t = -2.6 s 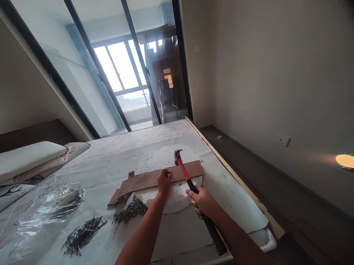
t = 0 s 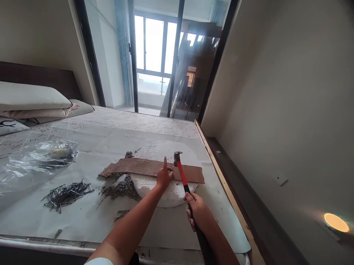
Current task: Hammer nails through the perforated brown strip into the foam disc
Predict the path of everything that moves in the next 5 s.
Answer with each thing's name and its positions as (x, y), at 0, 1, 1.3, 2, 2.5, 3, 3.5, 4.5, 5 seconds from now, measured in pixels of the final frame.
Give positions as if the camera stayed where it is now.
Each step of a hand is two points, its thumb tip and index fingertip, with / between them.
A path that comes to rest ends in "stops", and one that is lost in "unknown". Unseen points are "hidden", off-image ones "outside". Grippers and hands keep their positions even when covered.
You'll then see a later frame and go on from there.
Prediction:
red and black claw hammer: (188, 193) (187, 191) (187, 194) (183, 194) (186, 198) (194, 201) (194, 197) (198, 189) (195, 186)
left hand: (172, 171)/(166, 155) (171, 172)/(165, 156) (171, 172)/(166, 156) (166, 168)/(163, 156) (140, 167)/(143, 162) (122, 208)/(124, 209) (128, 198)/(127, 198) (176, 166)/(175, 162) (175, 167)/(174, 162)
right hand: (185, 189)/(185, 198) (183, 191)/(182, 200) (184, 191)/(183, 201) (180, 194)/(180, 203) (183, 193)/(182, 202) (192, 194)/(188, 200) (192, 191)/(187, 198) (195, 185)/(191, 193) (191, 186)/(187, 192)

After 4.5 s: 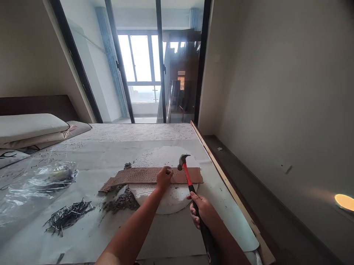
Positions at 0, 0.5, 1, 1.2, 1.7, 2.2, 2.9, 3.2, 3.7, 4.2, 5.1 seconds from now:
red and black claw hammer: (193, 193) (190, 191) (184, 193) (187, 191) (183, 192) (185, 199) (190, 205) (192, 199) (196, 196) (196, 192) (188, 196)
thin steel nail: hidden hidden hidden hidden hidden hidden hidden (141, 196) (172, 172) (174, 175) (174, 177)
left hand: (173, 172)/(172, 169) (172, 173)/(170, 169) (172, 175)/(170, 169) (172, 176)/(170, 167) (170, 178)/(164, 162) (154, 179)/(156, 169) (121, 231)/(129, 228) (140, 200)/(142, 192) (173, 174)/(173, 171) (174, 176)/(173, 174) (174, 177)/(173, 174)
right hand: (189, 189)/(187, 198) (184, 191)/(183, 197) (181, 194)/(182, 202) (181, 193)/(183, 202) (179, 196)/(180, 204) (182, 197)/(182, 208) (188, 200)/(184, 208) (188, 194)/(187, 202) (192, 190)/(191, 199) (191, 190)/(190, 198) (183, 197)/(185, 205)

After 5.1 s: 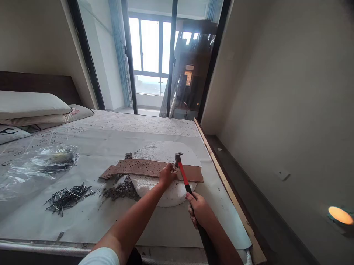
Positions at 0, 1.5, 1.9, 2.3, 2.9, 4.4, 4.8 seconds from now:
red and black claw hammer: (189, 192) (186, 196) (190, 196) (198, 198) (200, 197) (200, 194) (197, 193)
left hand: (174, 172)/(173, 169) (166, 167)/(165, 162) (161, 166)/(164, 161) (120, 215)/(124, 215) (121, 221)/(123, 226) (124, 204)/(134, 193) (167, 172)/(168, 161)
right hand: (185, 192)/(186, 200) (182, 195)/(183, 204) (186, 192)/(186, 201) (198, 192)/(193, 198) (200, 190)/(195, 196) (199, 186)/(195, 193) (194, 187)/(192, 194)

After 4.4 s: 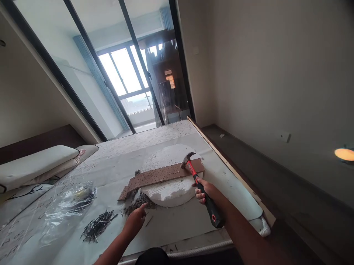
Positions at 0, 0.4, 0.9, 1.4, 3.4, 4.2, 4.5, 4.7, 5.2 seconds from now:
red and black claw hammer: (199, 183) (196, 183) (197, 177) (193, 177) (188, 184) (194, 188) (193, 188) (190, 188) (189, 191)
thin steel nail: hidden (169, 174) (178, 169) (179, 170) (174, 169) hidden hidden hidden hidden
left hand: (143, 215)/(149, 203) (169, 175)/(167, 165) (178, 167)/(174, 159) (179, 168)/(174, 159) (171, 169)/(164, 161) (157, 175)/(158, 167) (146, 219)/(149, 217) (146, 226)/(149, 228) (144, 225)/(148, 226)
right hand: (196, 177)/(194, 184) (192, 179)/(192, 185) (190, 176)/(192, 183) (187, 178)/(191, 185) (183, 190)/(187, 195) (190, 190)/(191, 195) (189, 190)/(190, 195) (187, 191)/(187, 195) (184, 193)/(186, 197)

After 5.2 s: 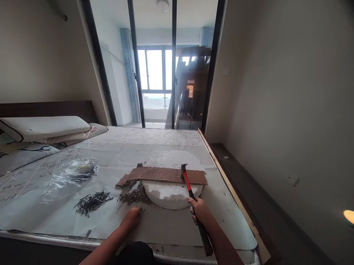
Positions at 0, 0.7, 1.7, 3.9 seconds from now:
red and black claw hammer: (192, 197) (196, 193) (201, 186) (197, 188)
thin steel nail: hidden (158, 192) (185, 173) (186, 175)
left hand: (137, 215)/(140, 217) (158, 192)/(158, 196) (187, 171)/(185, 175) (186, 176)/(187, 179)
right hand: (187, 197)/(188, 202) (192, 191)/(192, 196) (197, 185)/(197, 191) (192, 191)/(194, 198)

